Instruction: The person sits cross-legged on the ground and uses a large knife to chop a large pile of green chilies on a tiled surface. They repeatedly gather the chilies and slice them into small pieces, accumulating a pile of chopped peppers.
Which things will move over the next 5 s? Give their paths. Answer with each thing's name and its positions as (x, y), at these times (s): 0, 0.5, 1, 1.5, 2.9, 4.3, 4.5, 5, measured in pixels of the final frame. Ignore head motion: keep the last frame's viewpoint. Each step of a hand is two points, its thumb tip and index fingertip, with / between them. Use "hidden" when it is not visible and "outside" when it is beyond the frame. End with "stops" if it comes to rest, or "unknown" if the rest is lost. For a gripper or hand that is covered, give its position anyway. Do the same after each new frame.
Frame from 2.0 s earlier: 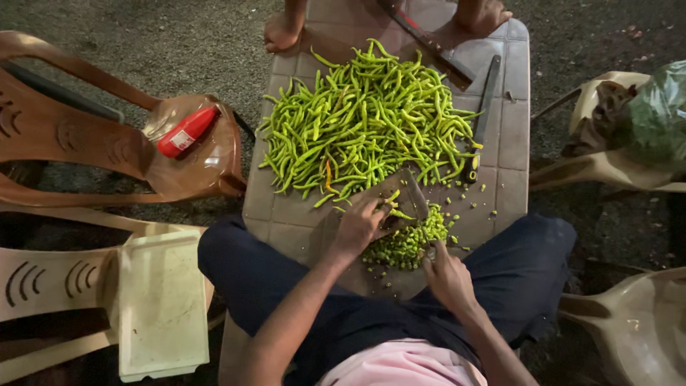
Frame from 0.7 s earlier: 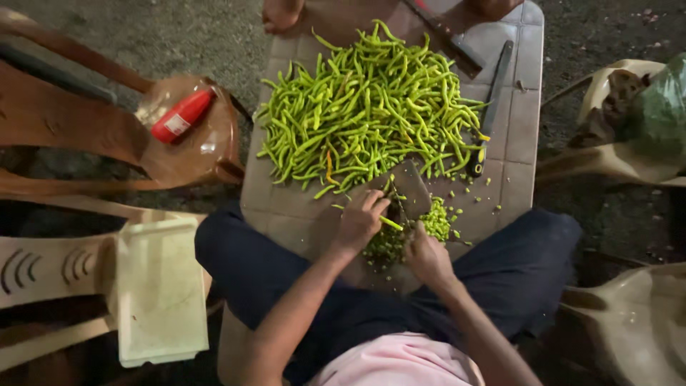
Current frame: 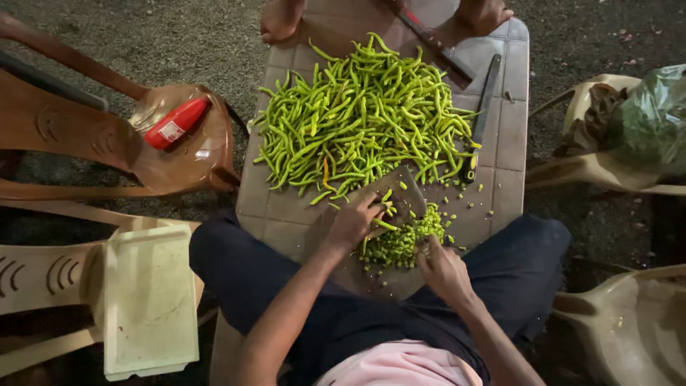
long knife with a pale handle: (411, 214) (396, 214) (403, 215) (403, 216) (392, 213) (390, 186) (396, 187) (381, 214)
left hand: (382, 221)/(384, 207) (374, 226)/(384, 212) (378, 228)/(383, 207) (373, 224)/(377, 213) (366, 215)/(371, 207) (373, 231)/(374, 214) (364, 226)/(372, 213) (367, 229)/(376, 217)
right hand: (419, 255)/(427, 241) (405, 260)/(415, 239) (413, 258)/(418, 243) (410, 260)/(419, 243) (404, 256)/(414, 238) (378, 236)/(380, 221) (387, 233)/(391, 227) (388, 251)/(398, 235)

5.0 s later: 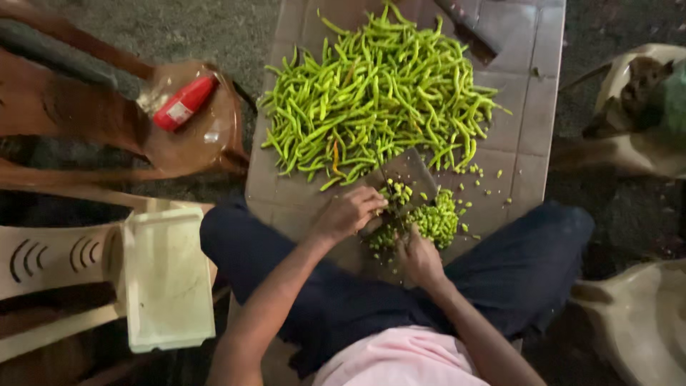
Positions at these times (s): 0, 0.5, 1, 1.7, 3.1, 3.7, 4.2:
long knife with a pale handle: (392, 200) (388, 197) (398, 207) (378, 191) (401, 209) (384, 204) (393, 211)
right hand: (398, 239)/(409, 222) (406, 242)/(414, 235) (411, 250)/(422, 229) (393, 243)/(404, 226) (415, 245)/(424, 232) (398, 241)/(408, 221) (400, 244)/(410, 228)

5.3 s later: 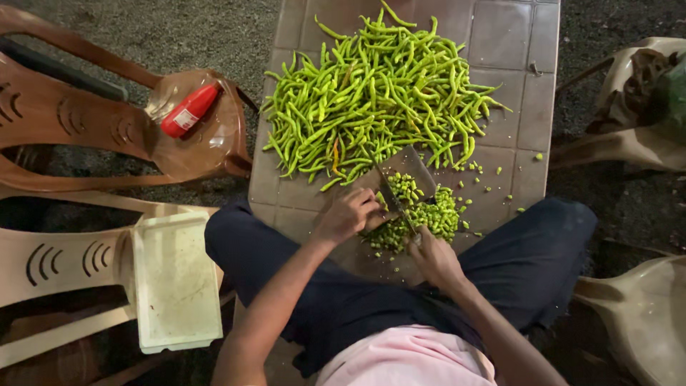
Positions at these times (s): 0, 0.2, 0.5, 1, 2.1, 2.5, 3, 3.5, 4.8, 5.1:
long knife with a pale handle: (398, 206) (386, 200) (376, 189) (375, 197) (397, 206) (379, 191) (377, 198) (394, 207) (377, 203) (368, 204)
left hand: (368, 215)/(378, 207) (369, 215)/(377, 209) (372, 216)/(374, 212) (362, 218)/(374, 209) (375, 218)/(380, 208) (373, 217)/(381, 212) (369, 217)/(376, 213) (368, 216)/(373, 211) (369, 217)/(369, 213) (365, 216)/(364, 210)
right hand: (410, 244)/(419, 232) (400, 244)/(409, 237) (396, 234)/(405, 230) (395, 243)/(404, 236) (409, 245)/(417, 229) (393, 236)/(402, 217) (394, 245)/(403, 227) (405, 244)/(414, 234) (391, 236)/(398, 222) (384, 245)/(393, 239)

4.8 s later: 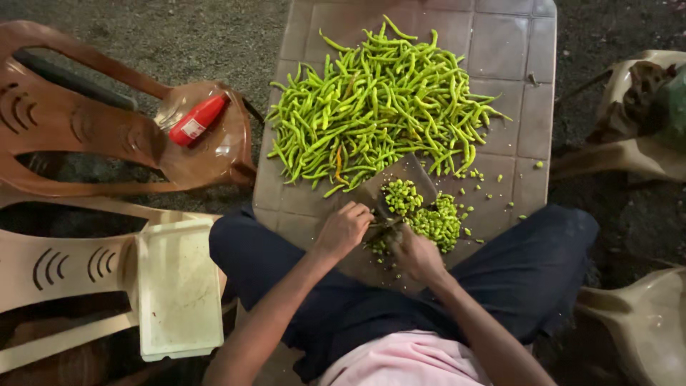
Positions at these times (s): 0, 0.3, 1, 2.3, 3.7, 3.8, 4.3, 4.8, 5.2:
long knife with a pale handle: (379, 208) (371, 209) (365, 199) (468, 186) (475, 184) (475, 184) (474, 179) stops
handful of green chilies with one orange chili: hidden hidden hidden hidden (401, 100) (402, 100) (417, 97) (412, 203) (412, 201)
left hand: (371, 221)/(371, 217) (368, 220)/(366, 214) (366, 218)/(364, 214) (390, 234)/(396, 175) (405, 123)/(407, 93) (411, 114)/(409, 85) (427, 109)/(414, 96) (404, 210)/(416, 187) (421, 219)/(419, 188)
right hand: (393, 241)/(400, 227) (386, 250)/(395, 244) (382, 248)/(391, 241) (454, 227)/(453, 225) (459, 220)/(458, 220) stops

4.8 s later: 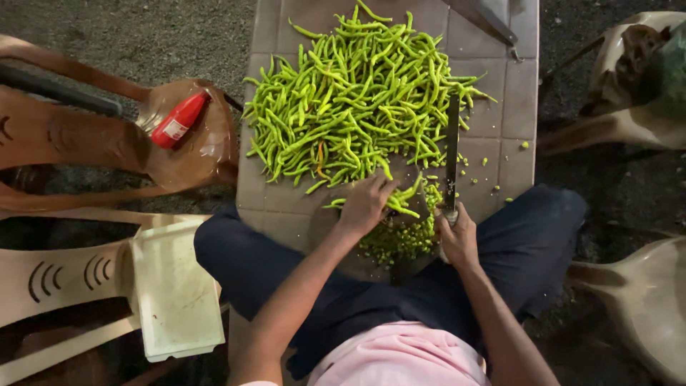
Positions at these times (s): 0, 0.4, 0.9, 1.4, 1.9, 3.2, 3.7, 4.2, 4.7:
handful of green chilies with one orange chili: (392, 199) (390, 198) (375, 204) (373, 204) (383, 201) (386, 206) (385, 201) (391, 197) (391, 193)
left hand: (385, 207)/(394, 184) (400, 216)/(396, 185) (372, 191)/(367, 186) (362, 230)/(354, 190) (382, 222)/(383, 184) (415, 181)/(408, 171) (409, 173)/(408, 168) (400, 212)/(397, 166) (383, 213)/(392, 176)

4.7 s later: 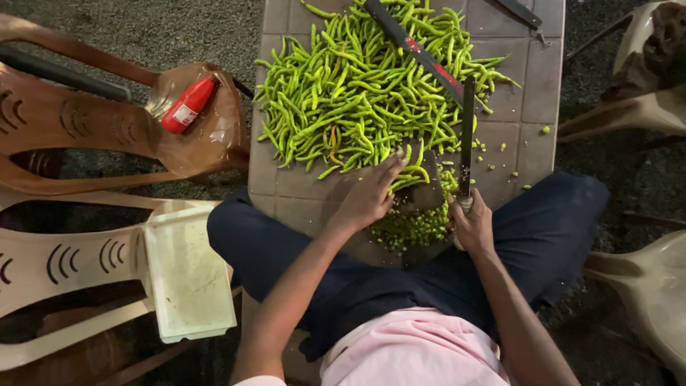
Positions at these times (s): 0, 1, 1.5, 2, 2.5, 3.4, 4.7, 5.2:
long knife with a pale handle: (466, 153) (465, 157) (465, 156) (466, 156) (469, 154) (469, 153) (437, 185) (435, 185)
handful of green chilies with one orange chili: (403, 177) (400, 184) (401, 182) (396, 185) (391, 186) (388, 184) (404, 183) (404, 183)
left hand: (394, 197)/(405, 159) (391, 217)/(399, 161) (412, 215)/(396, 146) (415, 157)/(404, 160) (405, 160)/(408, 151) (389, 165)/(383, 156) (401, 202)/(407, 168) (407, 197)/(407, 172)
right hand: (450, 198)/(452, 195) (450, 200)/(453, 196) (450, 201)/(454, 196) (450, 200)/(454, 197) (452, 199)/(455, 195) (452, 199)/(455, 195) (434, 219)/(449, 213) (429, 221)/(444, 217)

